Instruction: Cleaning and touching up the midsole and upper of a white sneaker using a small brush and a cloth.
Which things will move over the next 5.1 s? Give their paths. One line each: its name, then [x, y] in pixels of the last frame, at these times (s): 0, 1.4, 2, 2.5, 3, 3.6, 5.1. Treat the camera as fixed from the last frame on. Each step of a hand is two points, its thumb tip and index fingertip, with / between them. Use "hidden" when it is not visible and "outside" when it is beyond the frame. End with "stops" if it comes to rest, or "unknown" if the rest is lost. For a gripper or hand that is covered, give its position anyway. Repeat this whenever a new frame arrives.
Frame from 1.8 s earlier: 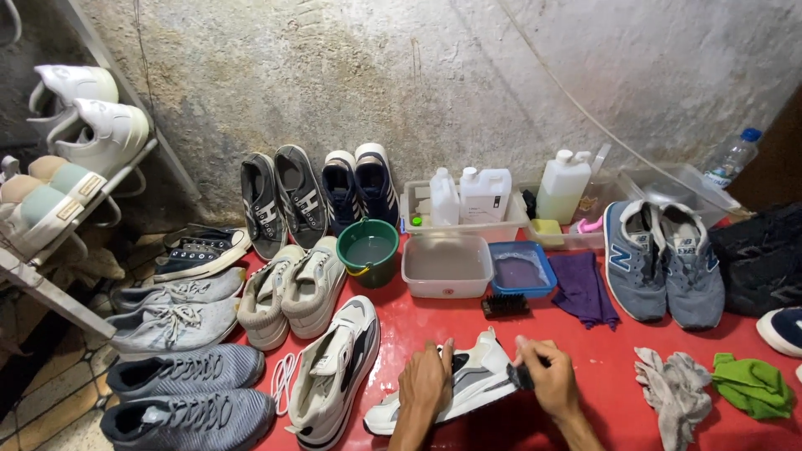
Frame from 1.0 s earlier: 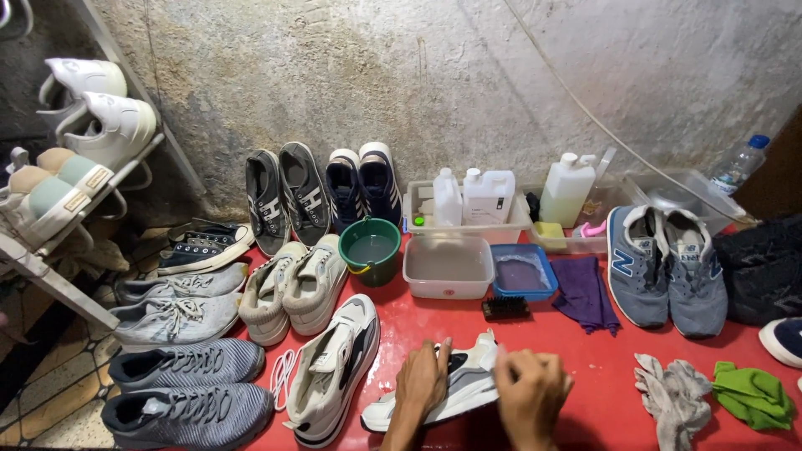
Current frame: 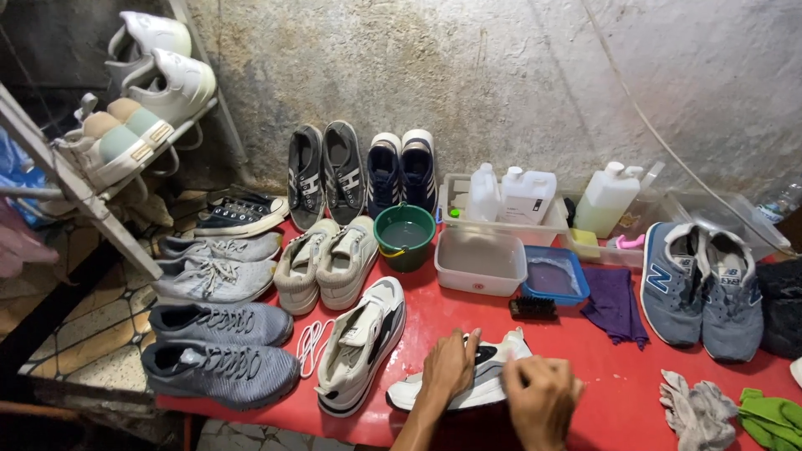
black scrubbing brush: [524, 378] [550, 384] [558, 374] [551, 377] [530, 386] [499, 399] [521, 380]
right hand: [503, 358]/[512, 378] [559, 358]/[551, 379] [574, 346]/[557, 373] [558, 346]/[548, 371] [515, 366]/[520, 376] [480, 380]/[488, 391] [503, 359]/[512, 376]

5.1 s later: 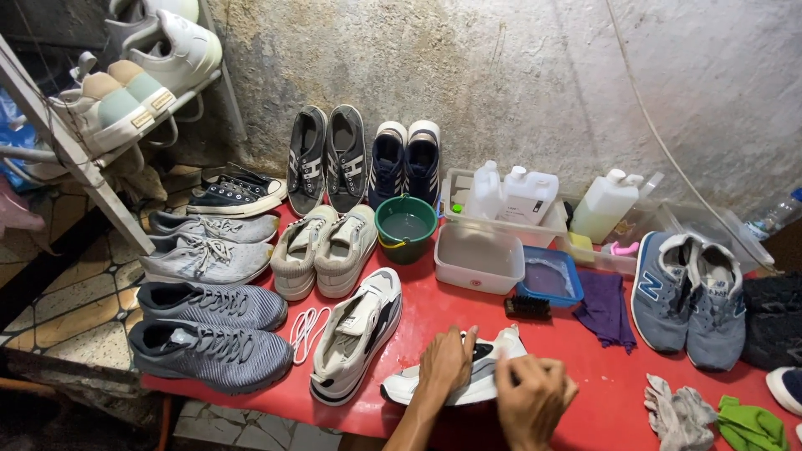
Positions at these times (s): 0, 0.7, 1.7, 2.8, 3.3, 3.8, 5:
black scrubbing brush: [515, 376] hidden hidden hidden [539, 362] [536, 374] [507, 398]
right hand: [498, 355]/[506, 371] [498, 359]/[503, 378] [487, 368]/[493, 387] [532, 341]/[532, 368] [543, 330]/[528, 355] [525, 348]/[529, 374] [483, 376]/[493, 393]

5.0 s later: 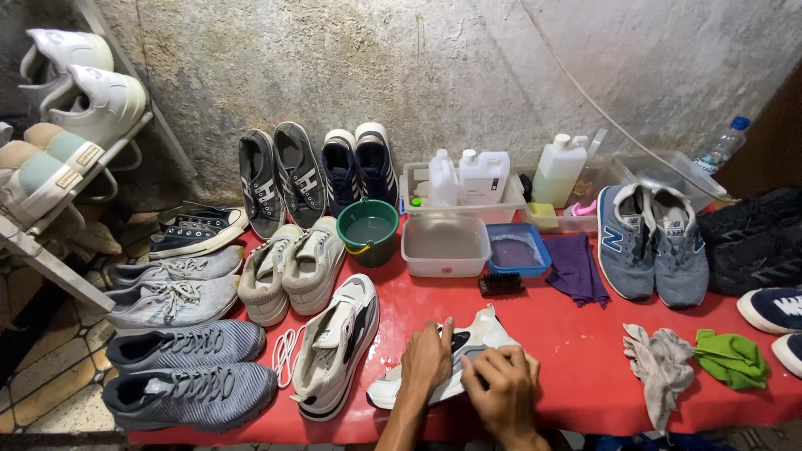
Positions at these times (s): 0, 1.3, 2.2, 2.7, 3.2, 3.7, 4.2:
black scrubbing brush: [484, 377] [586, 373] stops
green cloth: [731, 358] [722, 356] [529, 339] [517, 352] [458, 387] [466, 421] [534, 397]
left hand: [449, 319]/[439, 338] [445, 311]/[439, 342] [451, 322]/[442, 343] [452, 322]/[441, 348] [450, 323]/[432, 344] [451, 328]/[437, 336] [449, 337]/[438, 333]
right hand: [460, 360]/[473, 375] [704, 355]/[727, 352] [523, 342]/[514, 339] [517, 380]/[506, 348] [471, 425]/[426, 394] [463, 430]/[455, 402] [557, 409]/[555, 378]

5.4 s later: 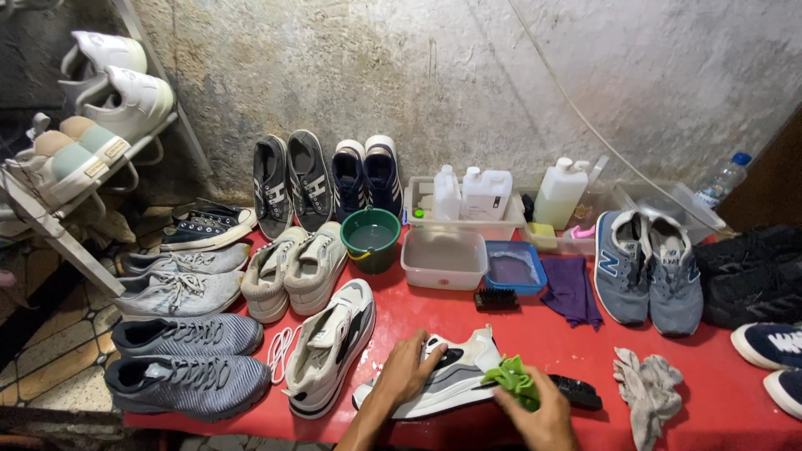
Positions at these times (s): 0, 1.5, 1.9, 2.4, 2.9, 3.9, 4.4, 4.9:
green cloth: [513, 381] [472, 385] [494, 336] [456, 400] [451, 423] [424, 433] [692, 394] [708, 381]
right hand: [496, 392]/[517, 370] [501, 403]/[465, 374] [501, 351]/[496, 328] [495, 432]/[452, 391] [444, 436]/[440, 415] [418, 450]/[404, 428] [689, 390]/[707, 371] unknown

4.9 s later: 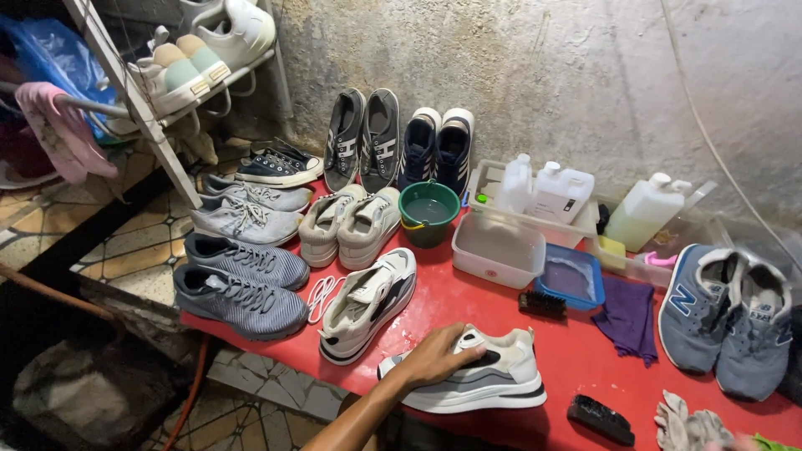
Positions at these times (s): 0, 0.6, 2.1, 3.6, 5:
white sneaker with grey and black panels: [466, 373] [497, 382] [476, 377] [491, 353] [472, 378]
black scrubbing brush: [600, 420] [600, 420] [598, 439] [576, 250] [509, 344]
left hand: [484, 349]/[469, 347] [494, 369]/[487, 358] [484, 378]/[462, 342] [459, 344]/[461, 345] [461, 351]/[447, 353]

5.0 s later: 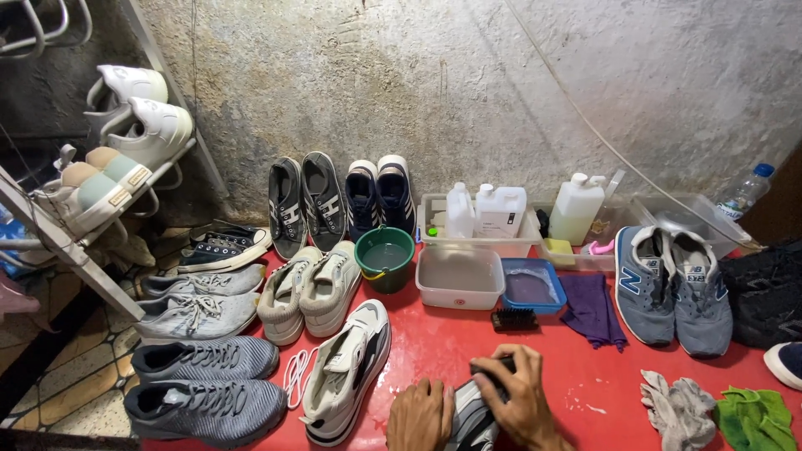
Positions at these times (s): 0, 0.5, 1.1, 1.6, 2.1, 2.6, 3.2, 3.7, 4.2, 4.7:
white sneaker with grey and black panels: [469, 416] [465, 418] [461, 419] [456, 424] [454, 429] [457, 421] [461, 421] [472, 412] stops
black scrubbing brush: [494, 373] [503, 365] [509, 365] [486, 383] [478, 385] [487, 375] [492, 375] [530, 357] [539, 357] [527, 358]
left hand: [452, 390]/[439, 397] [439, 383]/[433, 402] [437, 382]/[433, 406] [441, 380]/[434, 400] [462, 400]/[439, 396] stops
right hand: [480, 378]/[476, 361] [477, 370]/[480, 360] [483, 372]/[486, 362] [465, 387]/[472, 370] [464, 385]/[467, 371] [469, 373]/[475, 362] [478, 366]/[483, 356] [511, 352]/[513, 349] [521, 349]/[523, 349] [499, 355]/[503, 350]

